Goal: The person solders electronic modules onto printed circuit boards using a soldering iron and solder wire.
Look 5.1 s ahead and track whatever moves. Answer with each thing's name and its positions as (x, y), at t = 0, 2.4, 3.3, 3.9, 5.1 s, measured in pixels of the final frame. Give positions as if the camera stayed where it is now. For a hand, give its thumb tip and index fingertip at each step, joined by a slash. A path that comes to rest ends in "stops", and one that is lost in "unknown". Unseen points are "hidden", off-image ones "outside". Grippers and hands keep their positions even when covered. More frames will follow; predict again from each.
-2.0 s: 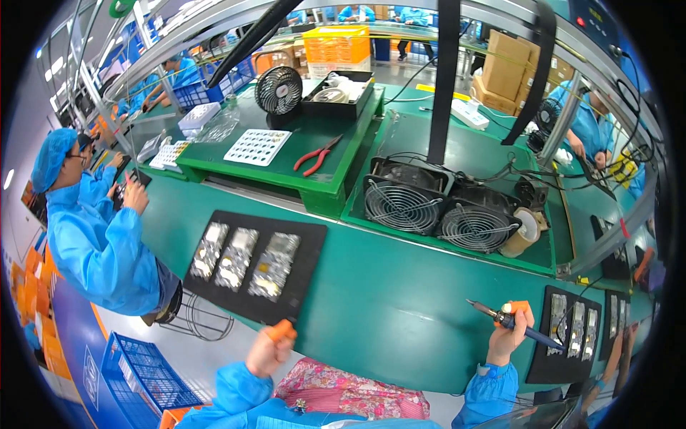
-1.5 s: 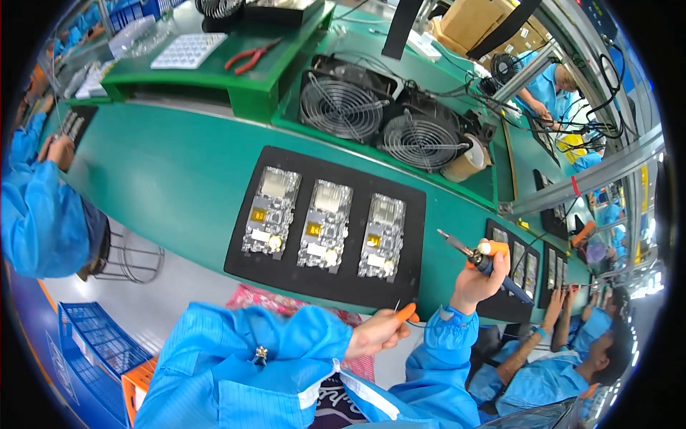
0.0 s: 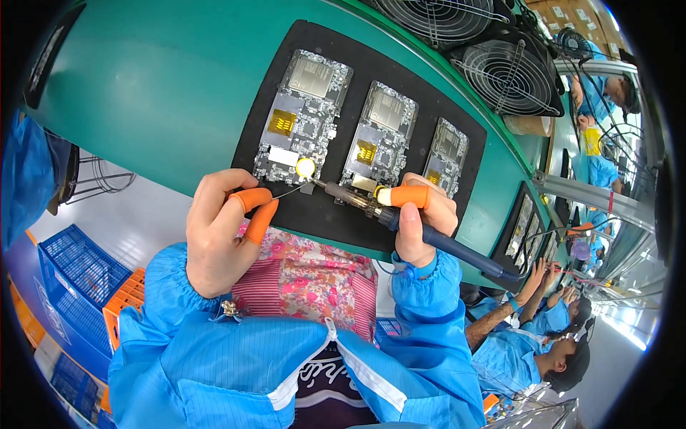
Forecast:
blue soldering iron: (413, 226) (398, 228) (417, 221) (423, 223) (446, 248)
thin solder wire: (283, 195) (288, 188) (295, 191) (309, 204) (357, 207)
left hand: (266, 207)/(261, 197) (272, 202)/(273, 188) (278, 204)/(274, 189) (289, 213)/(285, 200) (342, 218)/(346, 205)
right hand: (402, 211)/(393, 193) (380, 208)/(377, 195) (428, 213)/(415, 195) (434, 216)/(420, 200) (448, 238)/(437, 224)

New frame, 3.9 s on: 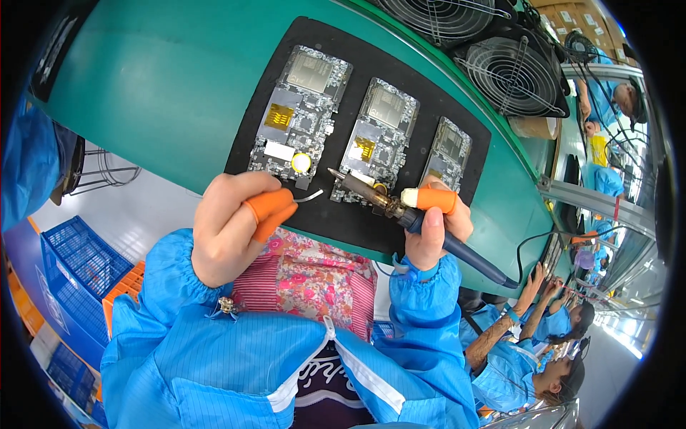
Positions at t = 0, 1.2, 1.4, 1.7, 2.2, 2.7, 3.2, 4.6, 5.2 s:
blue soldering iron: (420, 223) (445, 250) (444, 251) (442, 250) (444, 252) (442, 253) (438, 252) (479, 248) (482, 263)
thin solder wire: (302, 199) (353, 204) (357, 204) (365, 203) (328, 189) (347, 204) (348, 206) (431, 200) (407, 221)
left hand: (282, 208)/(278, 195) (338, 216)/(342, 202) (341, 213)/(345, 202) (346, 212)/(351, 202) (346, 212)/(357, 192) (325, 214)/(333, 201) (324, 218)/(332, 204) (385, 185)/(412, 182) (387, 224)/(397, 218)
right hand: (431, 215)/(419, 199) (447, 240)/(436, 225) (446, 239)/(438, 226) (441, 236)/(436, 226) (445, 238)/(439, 228) (442, 240)/(436, 229) (436, 238)/(432, 227) (489, 242)/(479, 225) (486, 254)/(477, 243)

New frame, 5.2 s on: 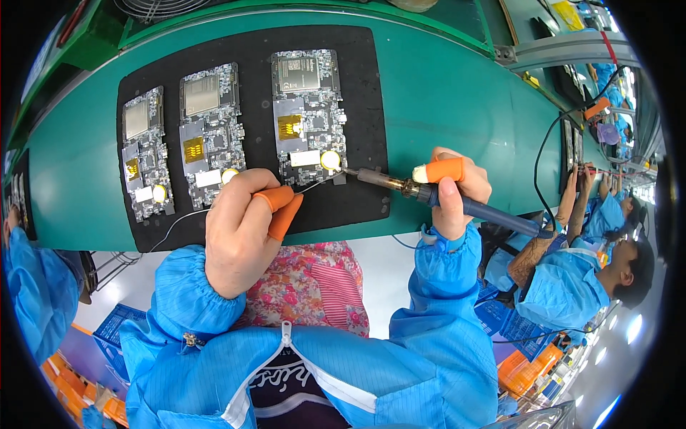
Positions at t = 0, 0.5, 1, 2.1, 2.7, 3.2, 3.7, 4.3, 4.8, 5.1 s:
blue soldering iron: (442, 196) (432, 199) (432, 199) (427, 203) (423, 202) (422, 202) (451, 186) (452, 186) (456, 184) (460, 178)
thin solder wire: (305, 189) (312, 189) (321, 182) (307, 186) (319, 179) (282, 175) (320, 173) (223, 213) hidden hidden
left hand: (288, 202)/(281, 194) (292, 205)/(288, 195) (305, 196)/(303, 190) (285, 200)/(285, 189) (297, 194)/(300, 178) (285, 180)/(281, 166) (304, 185)/(304, 176) (316, 185)/(317, 178) (187, 209)/(171, 194) (134, 236)/(124, 216)
right hand: (438, 182)/(427, 170) (429, 187)/(420, 174) (427, 186)/(419, 173) (419, 187)/(414, 180) (416, 188)/(410, 178) (415, 186)/(409, 176) (465, 176)/(454, 152) (471, 175)/(448, 155) (471, 172)/(452, 155) (479, 163)/(458, 147)

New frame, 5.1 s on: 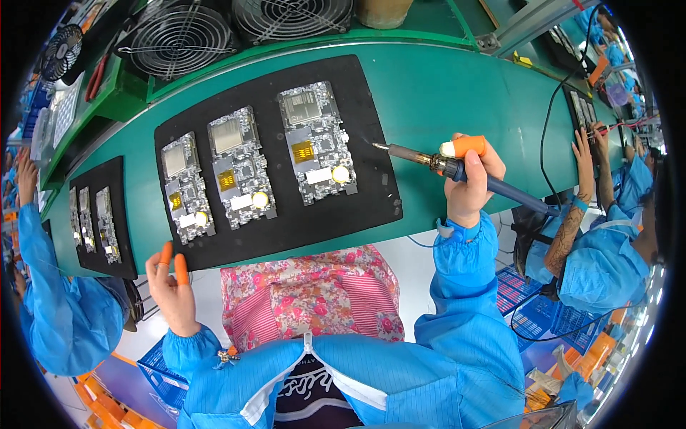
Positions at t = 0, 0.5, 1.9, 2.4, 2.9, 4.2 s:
blue soldering iron: (459, 172) (529, 195) (475, 137) (470, 167) (451, 188) (276, 195)
black tray with three circuit boards: (270, 163) (363, 150) (523, 113) stops
black tray with three circuit boards: (100, 219) (100, 219) (113, 206) (145, 198) (227, 174) (262, 154)
left hand: (178, 261)/(168, 245) (285, 240)/(259, 205) (95, 254)/(83, 254) (119, 257)/(97, 250) (196, 260)/(158, 245) (212, 235)/(198, 232)
right hand: (473, 153)/(452, 143) (547, 192)/(542, 167) (505, 135)/(517, 117) (486, 143)/(464, 131) (463, 179)/(459, 148) (250, 184)/(263, 174)

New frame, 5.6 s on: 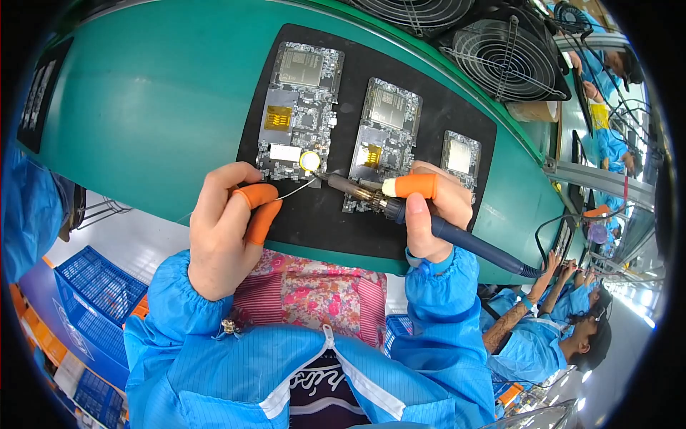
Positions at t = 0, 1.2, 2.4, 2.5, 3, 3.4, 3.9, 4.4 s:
blue soldering iron: (420, 219) (413, 222) (457, 244) (462, 242) (468, 247) (463, 248) stops
thin solder wire: (289, 193) (282, 194) (277, 182) (294, 188) (364, 214) (363, 211) (373, 210) (374, 209)
left hand: (267, 204)/(263, 192) (255, 204)/(256, 191) (255, 188)/(243, 173) (266, 192)/(257, 178) (340, 220)/(343, 214) (339, 218)/(343, 213) (351, 217)/(357, 214) (349, 217)/(357, 213)
right hand: (410, 198)/(400, 183) (400, 201)/(396, 190) (458, 231)/(450, 214) (468, 230)/(458, 212) (464, 233)/(459, 221) (456, 231)/(451, 223) stops

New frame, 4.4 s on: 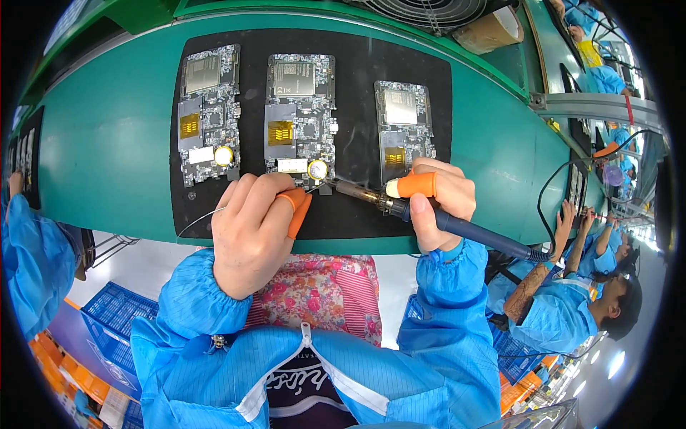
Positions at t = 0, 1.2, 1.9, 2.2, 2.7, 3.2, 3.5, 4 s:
blue soldering iron: (423, 217) (414, 222) (428, 224) (471, 204) (490, 231) stops
thin solder wire: (313, 190) (305, 191) (241, 181) (278, 192) (392, 218) (393, 210) stops
left hand: (290, 203)/(291, 198) (284, 202)/(286, 190) (246, 201)/(239, 171) (275, 196)/(275, 170) (366, 228)/(373, 219) (364, 223)/(376, 213) (372, 217)/(381, 212) (377, 216)/(386, 204)
right hand: (409, 196)/(404, 186) (401, 203)/(396, 191) (420, 205)/(415, 195) (483, 193)/(466, 174) (497, 221)/(484, 208) (487, 218)/(477, 207) (484, 218)/(473, 209) (495, 223)/(479, 211)

